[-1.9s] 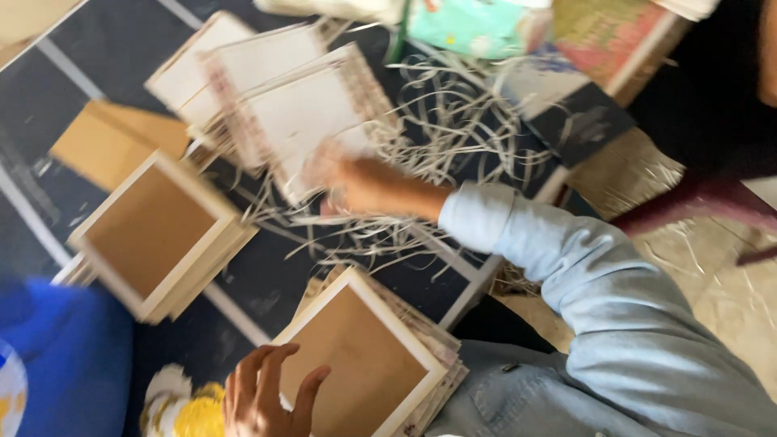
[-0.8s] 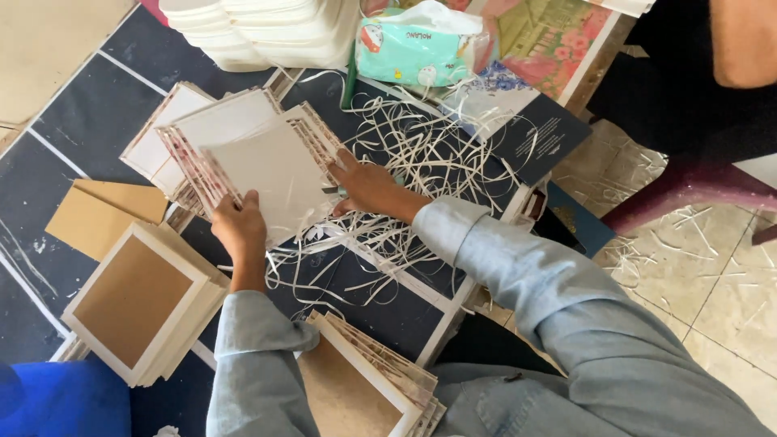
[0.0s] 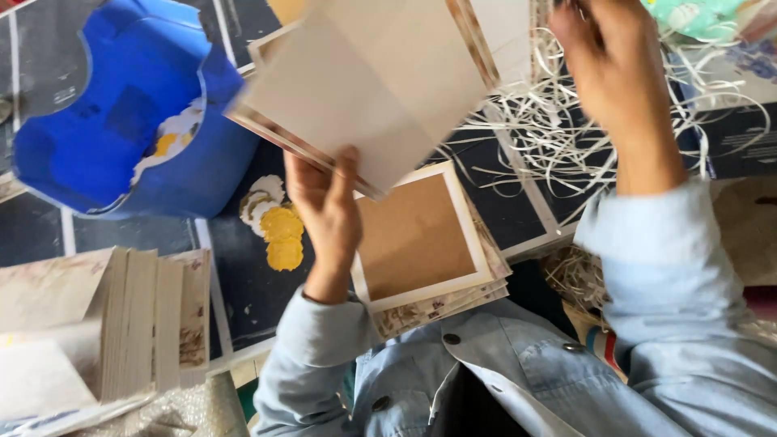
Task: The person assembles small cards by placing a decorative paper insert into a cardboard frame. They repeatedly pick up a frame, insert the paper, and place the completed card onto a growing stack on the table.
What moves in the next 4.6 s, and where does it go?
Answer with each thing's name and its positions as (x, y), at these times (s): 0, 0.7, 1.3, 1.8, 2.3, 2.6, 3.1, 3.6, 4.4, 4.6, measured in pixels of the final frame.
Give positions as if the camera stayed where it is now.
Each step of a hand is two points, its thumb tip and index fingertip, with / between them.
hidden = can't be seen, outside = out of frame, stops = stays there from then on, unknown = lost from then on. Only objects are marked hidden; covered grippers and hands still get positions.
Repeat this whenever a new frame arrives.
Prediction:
teal utility knife: (466, 101) (376, 153) hidden hidden hidden (435, 231) (584, 155) (498, 202) (488, 202) (486, 199)
floral gatefold card: (364, 91) (398, 215) (354, 177) (288, 181) (222, 162) (344, 143) (510, 211) (427, 248) stops
thin white tape backing strip: hidden hidden (355, 170) (384, 132) hidden hidden hidden hidden hidden hidden
left hand: (353, 148)/(317, 118) (368, 220)/(369, 192) (318, 205)/(319, 190) (230, 197)/(252, 196) (170, 222)/(189, 207) (267, 179)/(311, 169) (332, 228)/(322, 191) (356, 251)/(335, 228) (357, 255)/(344, 233) (361, 259)/(343, 235)
right hand: (546, 41)/(536, 4) (382, 182)/(370, 136) (398, 183)/(363, 152) (431, 164)/(385, 156) unknown

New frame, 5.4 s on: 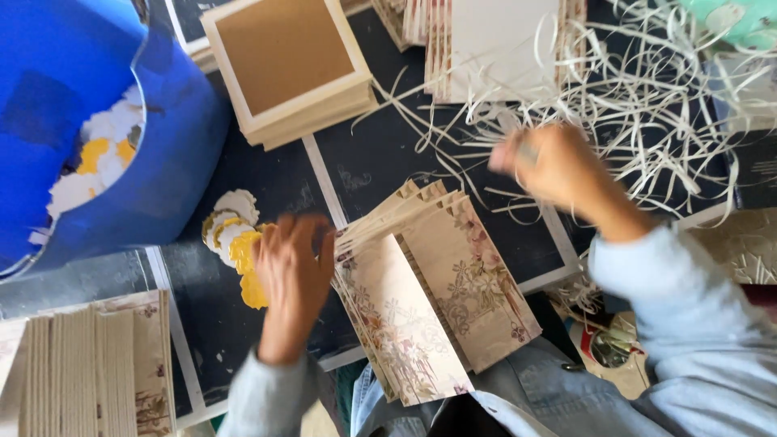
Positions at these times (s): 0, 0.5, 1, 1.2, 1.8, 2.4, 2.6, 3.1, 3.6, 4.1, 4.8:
teal utility knife: (524, 152) outside outside outside outside (430, 66) (356, 103) (413, 133) (460, 158) (500, 180) (622, 148)
white-bordered brown cardboard panel: (285, 55) (288, 39) (296, 71) (361, 214) (416, 320) (416, 320) (416, 320) (416, 320) (416, 320) (416, 320) (429, 307)
floral gatefold card: (504, 46) (504, 31) (494, 57) (505, 37) (484, 62) (379, 141) (417, 164) (228, 166) outside (242, 129) (521, 113)
left hand: (332, 236)/(323, 225) (289, 118)/(297, 105) (293, 138)/(300, 123) (358, 267)/(362, 257) (353, 84)/(329, 144) (295, 168)/(274, 132) (333, 204)/(307, 161) (148, 246)/(110, 185) outside (292, 294)/(238, 212) (403, 273)/(369, 223)
right hand: (508, 162)/(502, 159) (520, 14)/outside (526, 27)/outside outside outside (461, 64)/outside (384, 120)/(350, 55) (458, 147)/(422, 130) (637, 44)/(662, 47) (447, 165)/(484, 95) (644, 115)/(647, 141)

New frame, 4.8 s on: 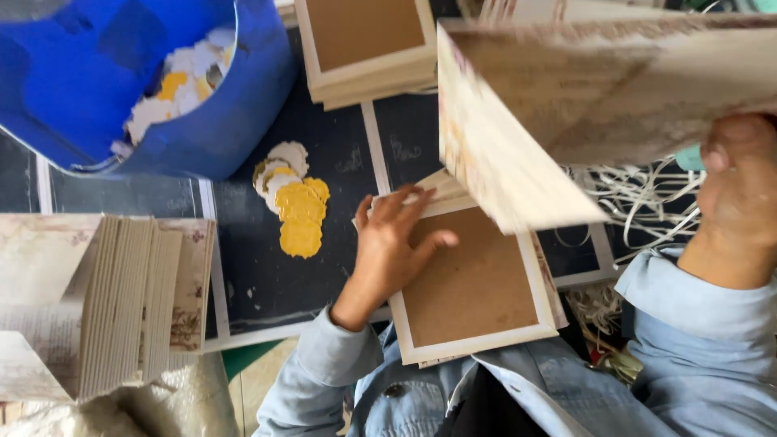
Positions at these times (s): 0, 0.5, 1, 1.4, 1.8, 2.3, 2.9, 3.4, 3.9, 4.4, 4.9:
teal utility knife: (690, 158) (609, 255) (560, 260) (551, 252) (552, 249) (532, 250) (644, 150) stops
floral gatefold card: (595, 103) (487, 272) (468, 281) (466, 276) (466, 275) (462, 280) (462, 276) hidden hidden hidden hidden
stack of floral cards: (467, 273) (467, 273) (467, 273) (467, 273) (467, 273) (467, 273) (456, 268) (449, 288) (430, 243) (428, 231) (423, 214)
left hand: (449, 238)/(424, 186) (399, 255)/(368, 221) (390, 260)/(371, 234) (388, 254)/(371, 227) (389, 258)/(371, 231) (403, 281)/(378, 233) (390, 289)/(350, 259) (393, 270)/(397, 256) (373, 301)/(332, 228) (404, 287)/(328, 197) (403, 280)/(396, 264)
right hand: (725, 123)/(722, 151) (563, 249)/(594, 183) (533, 260)/(533, 217) (527, 256)/(523, 215) (526, 255)/(521, 213) (528, 272)/(522, 209) (533, 263)/(553, 257) (514, 268)/(497, 257) (502, 292)/(505, 206) (502, 292)/(511, 156) (596, 188)/(521, 123)

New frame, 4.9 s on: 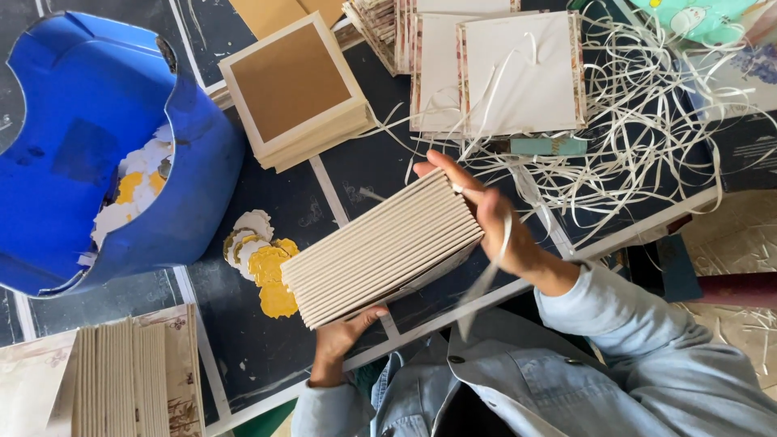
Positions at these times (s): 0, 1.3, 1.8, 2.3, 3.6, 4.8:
stack of floral cards: (382, 249) outside outside stops
left hand: (385, 314)/(375, 300) outside (68, 404)/(54, 376) (327, 335)/(310, 319) (357, 234)/(349, 243) (292, 136)/(298, 136)
right hand: (494, 200)/(431, 155) (503, 120)/(517, 135) (486, 180)/(500, 124) (550, 216)/(547, 145) (522, 149)/(507, 136) unknown

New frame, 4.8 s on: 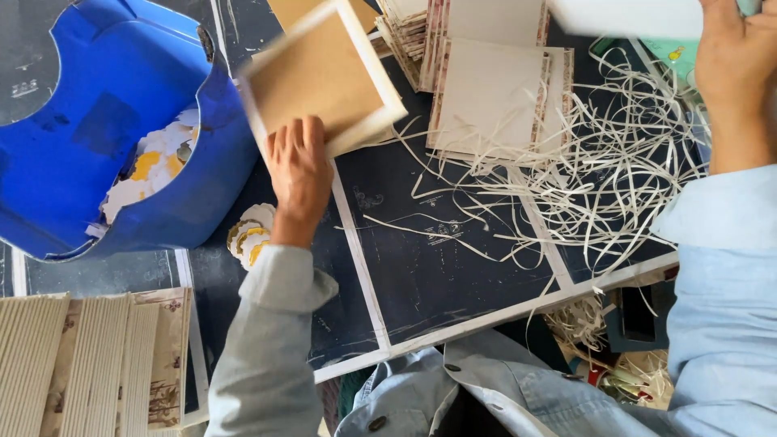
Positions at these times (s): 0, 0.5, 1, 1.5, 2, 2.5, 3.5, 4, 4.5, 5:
teal utility knife: hidden (598, 145) (387, 252) hidden hidden hidden (504, 222) (472, 261) (455, 247) (452, 237)
white-bordered brown cardboard panel: (322, 87) (359, 299) (359, 299) (359, 299) (359, 299) (359, 299) (359, 299) hidden hidden hidden
floral gatefold card: hidden (471, 172) (444, 247) (408, 261) (247, 253) (199, 224) (412, 218) (416, 276) (407, 270) (407, 264)
thin white tape backing strip: hidden hidden hidden (376, 254) (425, 173) hidden hidden hidden hidden hidden
left hand: (310, 137)/(316, 138) (415, 307)/(349, 238) (414, 284)/(378, 245) (359, 280)/(324, 247) (207, 334)/(176, 286) (245, 341)/(191, 289) (319, 253)/(297, 236) (365, 276)/(344, 256) (355, 270)/(341, 252) (351, 268)/(342, 251)

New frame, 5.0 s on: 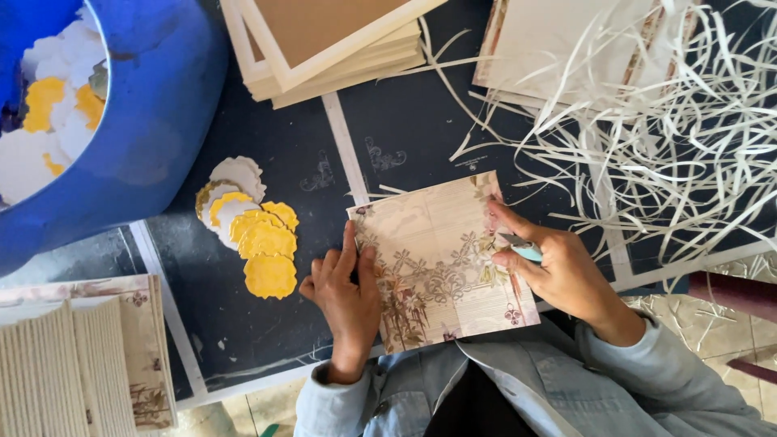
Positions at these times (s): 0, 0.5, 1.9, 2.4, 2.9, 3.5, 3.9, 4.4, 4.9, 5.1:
teal utility knife: (522, 249) (522, 250) outside outside outside hidden hidden hidden hidden (518, 272)
floral gatefold card: (443, 261) (446, 262) (486, 323) stops
white-bordered brown cardboard panel: (334, 24) (334, 24) outside (397, 129) outside stops
floral gatefold card: (565, 49) (565, 49) (586, 11) outside (611, 57) (568, 213) (536, 237) (280, 176) (90, 207) (409, 209)
left hand: (363, 250)/(351, 226) (370, 251)/(355, 228) (353, 91)/(337, 46) (365, 207)/(380, 208) (508, 251)/(376, 112) (489, 257)/(457, 209) (487, 272)/(408, 227) (225, 315)/(120, 239) (250, 397)/(89, 311) (537, 411)/(379, 232)
right hand: (493, 256)/(485, 199) (495, 261)/(494, 202) outside outside outside (557, 184)/(577, 133) (526, 191)/(529, 148) (659, 134)/(637, 94) outside (482, 251)/(497, 211)

